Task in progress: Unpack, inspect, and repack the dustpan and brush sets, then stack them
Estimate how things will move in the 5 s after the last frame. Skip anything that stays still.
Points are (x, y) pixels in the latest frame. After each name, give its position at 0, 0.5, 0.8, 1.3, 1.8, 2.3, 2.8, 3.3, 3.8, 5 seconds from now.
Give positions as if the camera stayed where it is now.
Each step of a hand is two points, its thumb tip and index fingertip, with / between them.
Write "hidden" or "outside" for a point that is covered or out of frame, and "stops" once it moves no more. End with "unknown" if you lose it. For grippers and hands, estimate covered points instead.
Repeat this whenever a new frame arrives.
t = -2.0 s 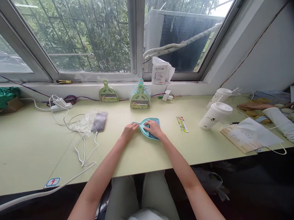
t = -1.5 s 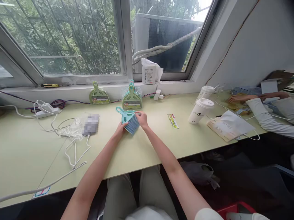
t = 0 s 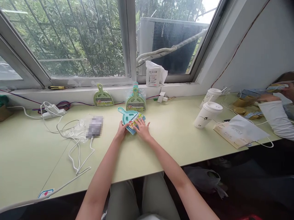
teal dustpan and brush set: (131, 119) (133, 119) (135, 119) (137, 119) (138, 121) (134, 124) (135, 118) (138, 115) stops
colorful paper label: (136, 121) (137, 122) (139, 121) (140, 121) (141, 123) (138, 124) (137, 121) (141, 118) stops
clear plastic bag: (79, 130) (79, 130) (79, 130) (85, 129) (111, 123) (109, 119) (117, 111) (131, 112) (133, 112) (136, 111)
left hand: (130, 123)/(127, 120) (130, 124)/(127, 120) (132, 125)/(130, 118) (109, 126)/(110, 120) (121, 124)/(117, 119) (114, 123)/(116, 119) (118, 117)/(107, 115) (135, 122)/(136, 119) (134, 121)/(130, 119) (136, 122)/(134, 119)
right hand: (133, 126)/(134, 121) (142, 120)/(144, 116) (138, 122)/(140, 121) (141, 122)/(142, 120) (142, 123)/(144, 121) (139, 125)/(140, 123) (138, 123)/(140, 121) (140, 120)/(143, 119) stops

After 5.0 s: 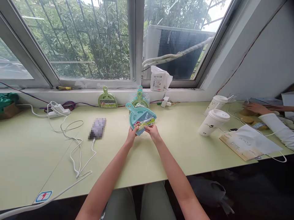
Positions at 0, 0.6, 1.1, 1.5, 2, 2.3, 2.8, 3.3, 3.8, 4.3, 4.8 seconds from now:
teal dustpan and brush set: (142, 118) (145, 119) (142, 119) (145, 117) (143, 118) (142, 118) (135, 120) (139, 125) (141, 124) (146, 120) (139, 121)
colorful paper label: (145, 123) (147, 124) (146, 123) (147, 121) (146, 122) (145, 122) (136, 124) (140, 129) (142, 129) (146, 127) (138, 128)
clear plastic bag: (140, 116) (144, 117) (142, 120) (145, 118) (143, 119) (142, 118) (135, 121) (139, 126) (141, 125) (146, 120) (139, 121)
left hand: (139, 125)/(137, 123) (142, 127)/(141, 123) (140, 126)/(139, 123) (141, 126)/(144, 123) (140, 126)/(138, 122) (139, 126)/(136, 122) (128, 126)/(127, 122) (135, 131)/(137, 128) (137, 131)/(136, 126) (140, 130)/(139, 129) (128, 126)/(123, 118)
right hand: (144, 125)/(146, 123) (153, 119)/(151, 121) (146, 126)/(148, 122) (147, 124)/(151, 119) (146, 125)/(149, 121) (144, 125)/(147, 121) (150, 129)/(149, 119) (147, 126)/(147, 126) (149, 125)/(152, 119) (153, 125)/(158, 119) (144, 128)/(149, 122)

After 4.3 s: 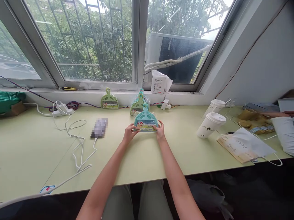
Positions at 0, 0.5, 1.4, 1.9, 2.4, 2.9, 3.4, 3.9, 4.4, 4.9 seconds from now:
teal dustpan and brush set: (146, 120) (140, 122) (108, 104) (109, 102) stops
colorful paper label: (146, 127) (139, 128) (108, 109) (110, 107) stops
clear plastic bag: (146, 121) (140, 122) (108, 104) (109, 102) stops
light green dustpan: (139, 106) (139, 106) (139, 106) (139, 106) (139, 108) (136, 121) (137, 125) (139, 123) (138, 127) (143, 123)
green brush with gray bristles: (138, 108) (138, 108) (138, 108) (138, 108) (139, 110) (137, 123) (137, 125) (139, 124) (138, 128) (144, 125)
colorful paper label: (136, 113) (136, 113) (136, 113) (136, 113) (138, 114) (137, 128) (137, 131) (140, 128) (142, 129) (147, 126)
clear plastic bag: (139, 107) (139, 107) (139, 107) (139, 107) (139, 108) (137, 124) (137, 125) (138, 125) (134, 123) (105, 121)
left hand: (140, 130)/(139, 130) (129, 126)/(125, 118) (115, 126)/(118, 124) (115, 126)/(118, 124) (119, 124)/(121, 124) (124, 119)/(130, 120) (131, 125)/(132, 124) (134, 127)/(131, 119) (125, 122)/(127, 121) (99, 123)/(86, 123)
right hand: (153, 126)/(158, 120) (145, 129)/(149, 123) (115, 108)/(117, 106) (120, 112)/(121, 108) (146, 112)/(148, 111) (145, 122)/(146, 122) (144, 128)/(142, 132) (144, 129)/(145, 130) (144, 128)/(146, 126) (150, 127)/(151, 125)

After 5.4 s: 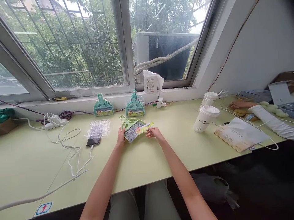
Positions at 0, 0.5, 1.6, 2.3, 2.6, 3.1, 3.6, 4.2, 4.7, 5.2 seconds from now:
light green dustpan: (132, 128) (139, 129) (130, 133) (137, 140) (150, 136) (150, 135) (143, 130) (128, 127) (131, 128) (137, 129)
green brush with gray bristles: (133, 130) (138, 133) (159, 133) (153, 137) (152, 134) (151, 135) (144, 134) (129, 129) (131, 129) (137, 130)
colorful paper label: (145, 128) (174, 126) (174, 126) (174, 126) (174, 126) (174, 126) (174, 126) (152, 128) (151, 128) (136, 133)
left hand: (125, 128)/(125, 125) (134, 129)/(131, 123) (118, 129)/(119, 131) (133, 134)/(130, 138) (141, 138)/(142, 136) (136, 137)/(140, 138) (142, 133)/(140, 127) (126, 129)/(123, 128) (128, 128)/(126, 126) (134, 130)/(133, 127)
right hand: (149, 127)/(148, 130) (145, 127)/(143, 126) (156, 126)/(156, 127) (148, 132)/(149, 131) (145, 135)/(144, 134) (144, 136)/(143, 135) (150, 124)/(149, 123) (153, 131)/(149, 129) (154, 127)/(153, 122) (137, 134)/(135, 127)

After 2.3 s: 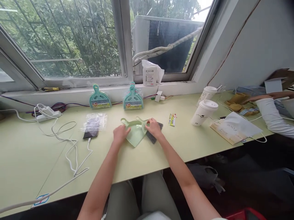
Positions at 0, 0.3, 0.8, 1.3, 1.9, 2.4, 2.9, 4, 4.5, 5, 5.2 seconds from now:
light green dustpan: (135, 133) (149, 129) (148, 128) (141, 123) (126, 120) (129, 121) (135, 122) (135, 119) (140, 119) (143, 122) (145, 122)
green brush with gray bristles: (152, 130) (150, 128) (150, 128) (142, 127) (127, 122) (130, 122) (136, 123) (135, 120) (140, 120) (143, 122) (145, 123)
colorful paper label: (173, 119) (173, 119) (173, 119) (173, 119) (150, 121) (149, 121) (135, 125) (133, 123) (139, 122) (143, 124) (145, 125)
left hand: (131, 127)/(128, 131) (140, 131)/(140, 129) (134, 130)/(138, 131) (141, 126)/(138, 120) (124, 122)/(120, 121) (125, 121)/(123, 119) (132, 123)/(131, 120) (136, 126)/(127, 114) (96, 123)/(99, 119) (94, 111)/(98, 109) (97, 110)/(102, 112)
right hand: (146, 125)/(147, 124) (143, 128)/(142, 127) (142, 129)/(141, 128) (149, 117)/(147, 116) (151, 124)/(147, 122) (152, 120)/(151, 116) (135, 127)/(133, 120) (139, 124)/(140, 122) (141, 124)/(143, 122) (143, 125)/(145, 124) (144, 125)/(148, 124)

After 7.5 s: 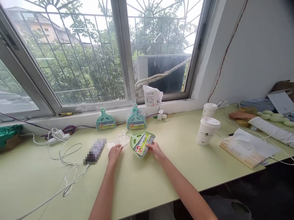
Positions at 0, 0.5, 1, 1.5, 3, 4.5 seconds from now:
light green dustpan: (141, 142) (139, 147) (140, 147) (140, 143) (144, 136) (137, 138)
green brush with gray bristles: (142, 143) (141, 148) (141, 148) (140, 144) (145, 137) (137, 139)
colorful paper label: (145, 144) (143, 147) (144, 147) (141, 145) (147, 139) (139, 143)
clear plastic bag: (118, 141) (116, 143) (116, 136) (128, 135) (142, 137) (136, 141)
left hand: (121, 147)/(122, 146) (117, 147)/(118, 149) (116, 145)/(117, 144) (128, 142)/(120, 137) (142, 144)/(144, 142) (133, 145)/(130, 140)

